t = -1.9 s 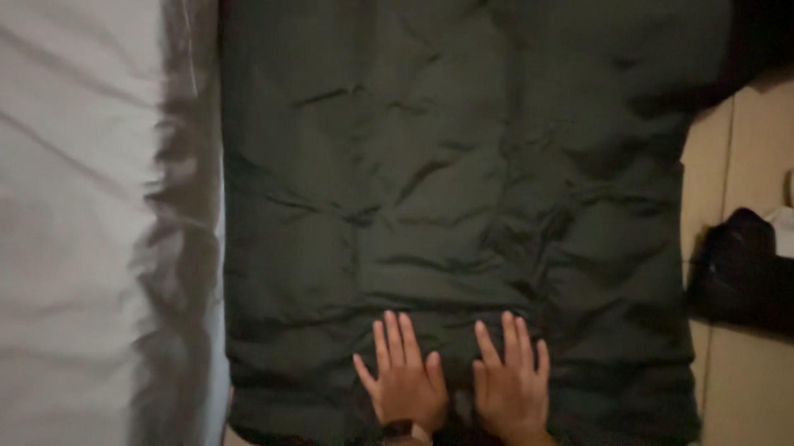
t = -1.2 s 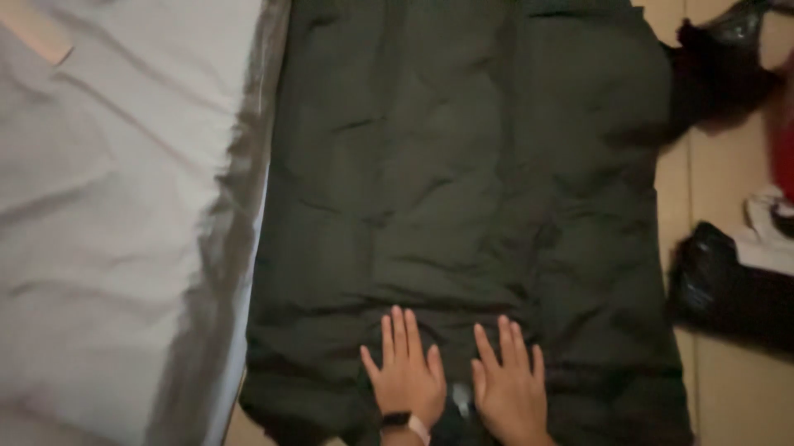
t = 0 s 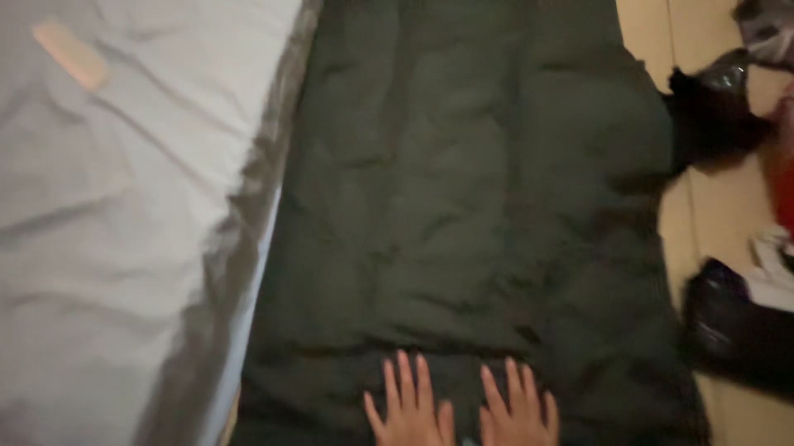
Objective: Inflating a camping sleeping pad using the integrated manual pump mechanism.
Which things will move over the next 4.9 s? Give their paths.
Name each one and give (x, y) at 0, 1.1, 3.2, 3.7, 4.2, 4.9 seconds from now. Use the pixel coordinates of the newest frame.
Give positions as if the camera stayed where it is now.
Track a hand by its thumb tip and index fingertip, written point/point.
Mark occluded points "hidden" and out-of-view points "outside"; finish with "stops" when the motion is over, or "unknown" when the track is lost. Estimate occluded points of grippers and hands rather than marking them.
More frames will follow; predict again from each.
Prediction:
dark green inflatable sleeping pad: (464, 223) (465, 228) (450, 205) (456, 211) (445, 227) (456, 284)
left hand: (444, 393)/(415, 351) (437, 409)/(412, 363) unknown
right hand: (483, 404)/(484, 362) (472, 433)/(477, 381) (485, 419)/(496, 392) (507, 444)/(512, 387) outside/(513, 395) (474, 388)/(473, 350)

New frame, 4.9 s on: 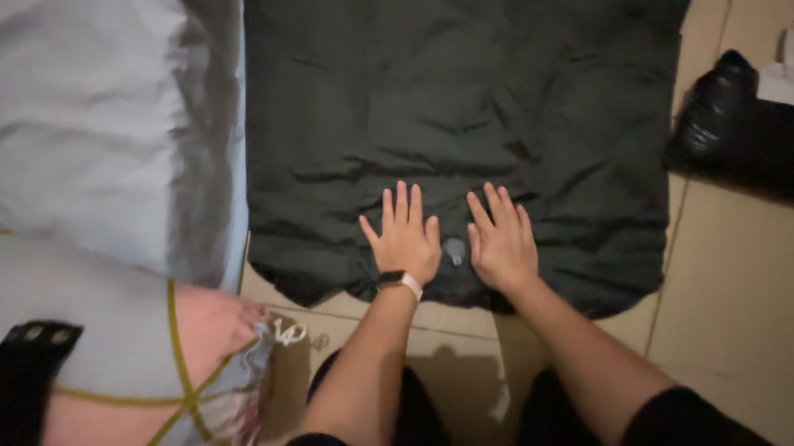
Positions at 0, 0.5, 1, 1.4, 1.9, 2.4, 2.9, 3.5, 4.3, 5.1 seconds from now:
dark green inflatable sleeping pad: (457, 130) (461, 110) (455, 97) (462, 94) (458, 99) (456, 90) (464, 69) (471, 32) (476, 20) (470, 34)
left hand: (432, 221)/(413, 187) (437, 214)/(418, 178) (439, 207)/(424, 168) (439, 211)/(424, 172) (438, 217)/(425, 179) (434, 212)/(421, 175) (437, 220)/(424, 181) (442, 221)/(431, 179) (440, 223)/(429, 184) (431, 270)/(422, 262)
right hand: (471, 228)/(471, 195) (467, 226)/(472, 191) (464, 224)/(464, 188) (465, 225)/(464, 189) (465, 227)/(465, 192) (463, 224)/(463, 188) (463, 230)/(463, 193) (463, 231)/(460, 191) (465, 236)/(463, 196) (468, 276)/(469, 256)

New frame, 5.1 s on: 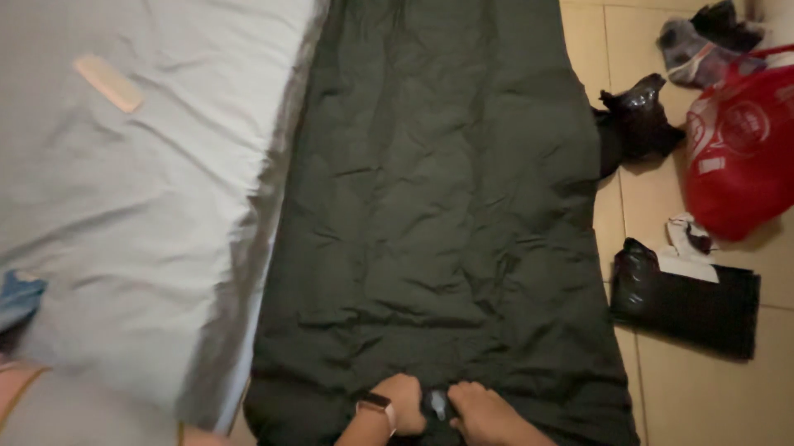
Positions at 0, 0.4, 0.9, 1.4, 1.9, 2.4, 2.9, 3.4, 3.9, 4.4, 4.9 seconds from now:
dark green inflatable sleeping pad: (440, 217) (437, 214) (434, 223) (434, 225) (431, 230) (431, 240) (431, 236) (433, 236) (428, 240) (427, 244) (429, 237)
left hand: (415, 418)/(407, 410) (415, 416)/(406, 408) (416, 422)/(409, 411) (422, 409)/(413, 354) (421, 387)/(420, 335) (417, 363)/(411, 326) (419, 357)/(411, 323) (420, 358)/(411, 325) (420, 356)/(412, 321) stops
right hand: (453, 427)/(454, 404) (454, 424)/(456, 396) (454, 410)/(451, 384) (451, 407)/(436, 346) (440, 369)/(437, 331) (441, 368)/(443, 333) (441, 361)/(444, 328) (444, 368)/(444, 332) (438, 403)/(429, 364) (433, 363)/(440, 354) (442, 358)/(441, 326)

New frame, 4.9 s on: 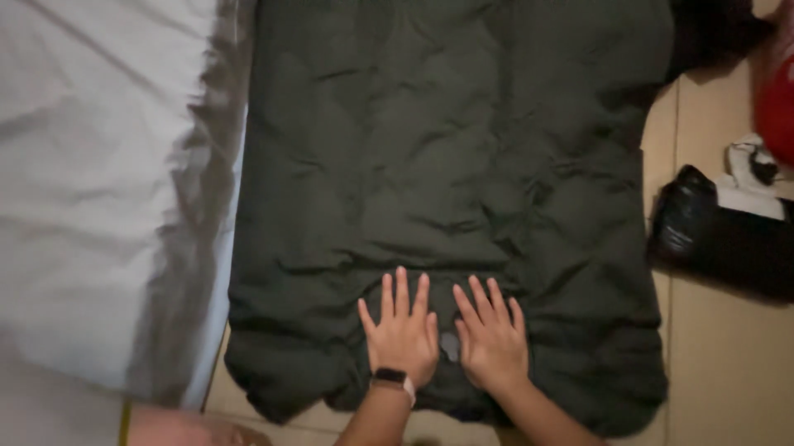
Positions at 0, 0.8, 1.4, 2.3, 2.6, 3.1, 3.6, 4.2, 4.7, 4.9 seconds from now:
dark green inflatable sleeping pad: (444, 180) (453, 181) (456, 175) (459, 139) (455, 155) (452, 157) (452, 172) (448, 191) stops
left hand: (434, 319)/(423, 278) (433, 313)/(423, 273) (429, 313)/(418, 274) (434, 313)/(418, 278) (429, 321)/(417, 282) (432, 320)/(419, 281) (426, 301)/(409, 265) (420, 381)/(406, 351) (391, 345)/(368, 326) (365, 331)/(317, 297)
right hand: (456, 324)/(457, 288) (458, 321)/(457, 282) (459, 324)/(459, 283) (452, 318)/(450, 279) (456, 329)/(455, 289) (455, 329)/(454, 289) (454, 316)/(454, 278) (458, 370)/(477, 359) (516, 350)/(526, 324) (534, 350)/(551, 311)

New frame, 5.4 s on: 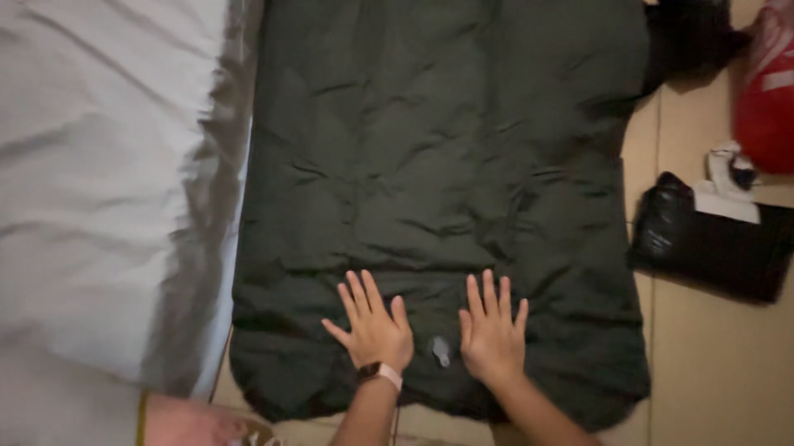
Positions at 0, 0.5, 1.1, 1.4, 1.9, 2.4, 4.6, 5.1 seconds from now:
left hand: (398, 302)/(362, 278) (413, 311)/(379, 283) (415, 330)/(397, 307) (414, 366)/(404, 357) stops
right hand: (463, 315)/(473, 280) (451, 322)/(458, 284) (456, 338)/(462, 314) (451, 377)/(457, 367) (457, 377)/(457, 367) (463, 368)/(461, 363) unknown

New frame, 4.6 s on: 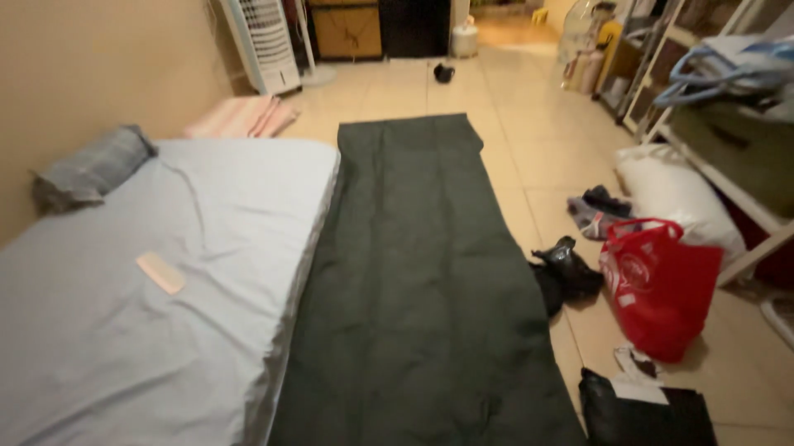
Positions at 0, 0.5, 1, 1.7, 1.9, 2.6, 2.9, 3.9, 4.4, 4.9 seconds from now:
dark green inflatable sleeping pad: hidden hidden (426, 287) (426, 350) (425, 354) (420, 365) (421, 369) (422, 366) (421, 369) (419, 360)

